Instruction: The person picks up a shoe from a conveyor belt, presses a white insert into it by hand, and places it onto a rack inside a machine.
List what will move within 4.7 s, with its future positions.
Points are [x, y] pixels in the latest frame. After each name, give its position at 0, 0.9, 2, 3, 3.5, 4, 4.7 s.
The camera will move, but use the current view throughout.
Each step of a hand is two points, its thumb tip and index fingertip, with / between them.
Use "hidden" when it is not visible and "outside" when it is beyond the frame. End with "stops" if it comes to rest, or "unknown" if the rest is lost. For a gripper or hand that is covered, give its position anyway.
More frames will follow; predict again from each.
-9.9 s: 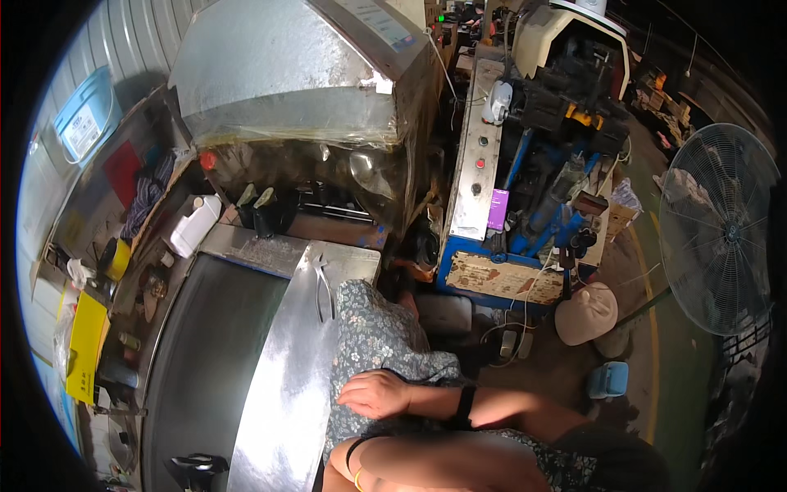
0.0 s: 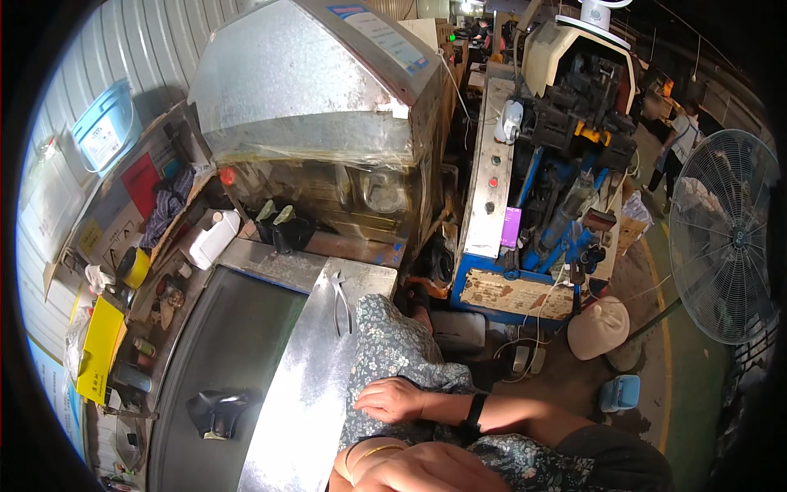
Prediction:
black shoe with white insole: [219, 412] [219, 412] [219, 412] [240, 401] [406, 410] [411, 423] [417, 412]
left hand: outside outside [333, 364]/[308, 331] [259, 412]/[234, 398] [395, 366]/[362, 333] [373, 344]/[388, 334] [371, 340]/[395, 342]
right hand: [367, 410]/[360, 407] [365, 410]/[359, 408] [372, 410]/[364, 407] [352, 346]/[351, 322] [402, 363]/[399, 331] [403, 401]/[394, 370] [400, 395]/[391, 368]

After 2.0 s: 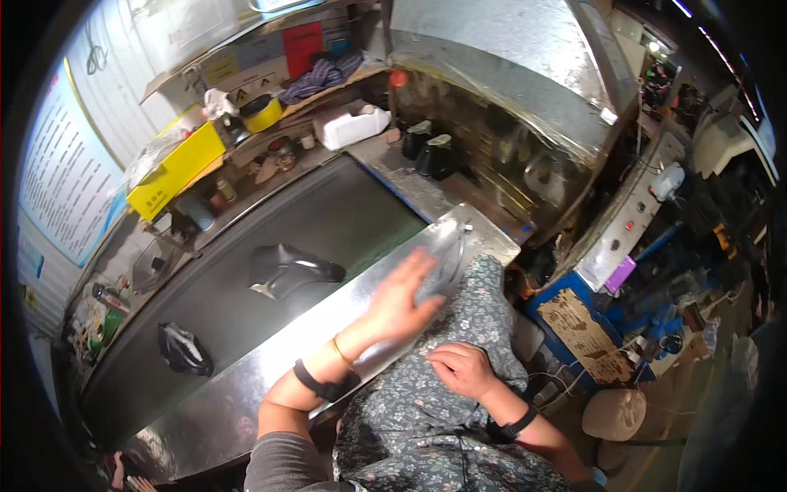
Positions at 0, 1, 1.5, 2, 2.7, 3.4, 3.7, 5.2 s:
black shoe with white insole: [293, 271] [365, 297] [480, 385] [484, 400] [488, 391] [489, 382] [488, 392] [463, 371]
left hand: [436, 302]/[431, 259] [357, 313]/[352, 287] [492, 336]/[481, 290] [488, 306]/[501, 304] [479, 300]/[496, 314] [500, 342]/[500, 297] [491, 356]/[482, 321] [425, 369]/[421, 345]
right hand: [435, 364]/[431, 357] [460, 296]/[466, 273] [503, 337]/[515, 306] [494, 373]/[506, 339] [489, 365]/[499, 336] [509, 372]/[512, 354] [504, 360]/[489, 363] [453, 385]/[492, 348]

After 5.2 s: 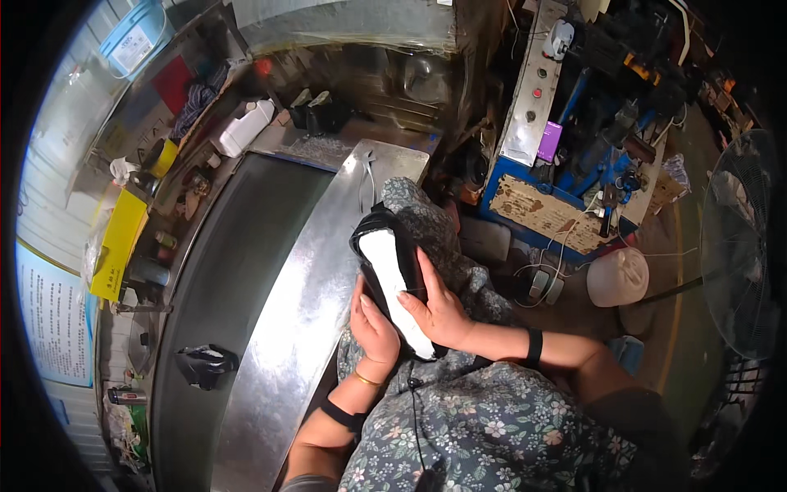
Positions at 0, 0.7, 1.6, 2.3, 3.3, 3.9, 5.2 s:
black shoe with white insole: [393, 280] [423, 305] [422, 299] [420, 295] [472, 283] [380, 118] [380, 118]
black shoe with white insole: [205, 365] [205, 365] [205, 365] [205, 365] [205, 365] [205, 365] [424, 301]
left hand: [370, 297]/[359, 277] [400, 251]/[398, 226] [432, 287]/[400, 216] [405, 339]/[397, 315] [406, 296]/[394, 276] [267, 316]/[251, 305] [398, 214]/[417, 220]
right hand: [404, 301]/[426, 251] [410, 237]/[392, 228] [421, 265]/[406, 219] [383, 241]/[385, 226] [534, 254]/[509, 256] [365, 233]/[359, 230] [411, 287]/[402, 247]

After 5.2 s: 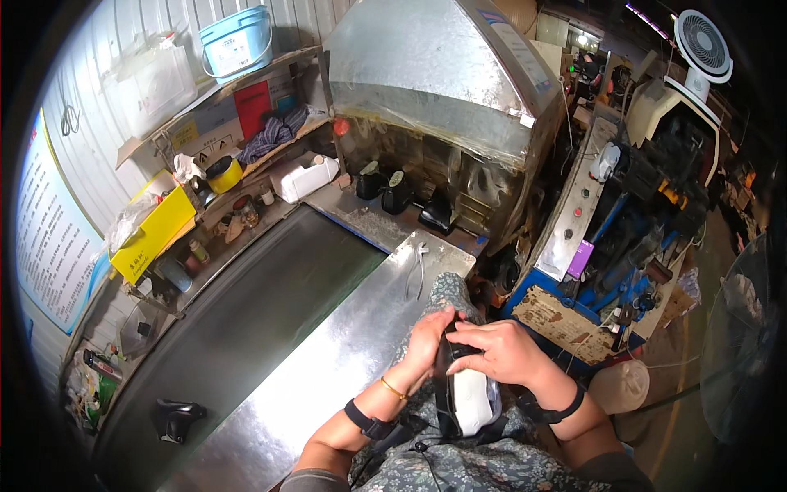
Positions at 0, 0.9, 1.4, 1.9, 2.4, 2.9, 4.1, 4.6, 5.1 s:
black shoe with white insole: [469, 387] [469, 379] [468, 375] [467, 377] [458, 377] [460, 379] [440, 369] [445, 383] [459, 381]
left hand: [448, 309]/[462, 317] [460, 348]/[446, 319] [459, 347]/[446, 319] [460, 347]/[450, 315] [458, 344]/[447, 313] [459, 345]/[449, 314] [433, 370]/[417, 343] [416, 314]/[448, 311] [460, 332]/[465, 318]
right hand: [454, 374]/[453, 339] [490, 382]/[486, 365] [507, 357]/[484, 359] [476, 357]/[480, 345] [497, 377]/[489, 381] [476, 341]/[475, 351] [450, 373]/[478, 338] [458, 387]/[477, 350] [469, 322]/[454, 320]

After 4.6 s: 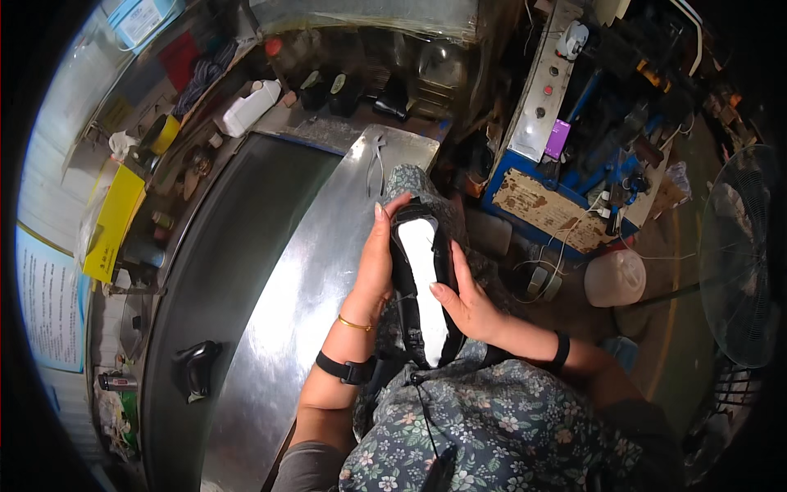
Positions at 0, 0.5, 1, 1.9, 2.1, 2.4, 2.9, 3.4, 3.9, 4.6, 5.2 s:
black shoe with white insole: [392, 100] [392, 100] [392, 100] [392, 100] [392, 100] [392, 100] [388, 100] [364, 93] stops
black shoe with white insole: [423, 283] [438, 279] [437, 280] [485, 274] [466, 167] [435, 105] [441, 101] [416, 88] [392, 101] [387, 86] [387, 86]
black shoe: [195, 369] [195, 369] [195, 369] [195, 369] [195, 369] [195, 369] [195, 369] [195, 369] [195, 369] [195, 369] [191, 340]
left hand: [371, 208]/[409, 200] [428, 222]/[432, 206] [443, 239]/[434, 202] [386, 193]/[379, 187] [358, 201]/[351, 187] [366, 202]/[361, 186] [365, 205]/[361, 188] [363, 203]/[359, 185] [366, 203]/[362, 185] [363, 197]/[359, 182] [203, 343]/[200, 370]
right hand: [437, 285]/[452, 240] [434, 208]/[418, 209] [445, 219]/[430, 198] [550, 253]/[529, 254] [517, 153]/[501, 150] [442, 115]/[452, 100] [402, 112]/[392, 94] [419, 106]/[414, 84] [393, 100]/[409, 106] [393, 259]/[392, 252] [396, 249]/[394, 245]

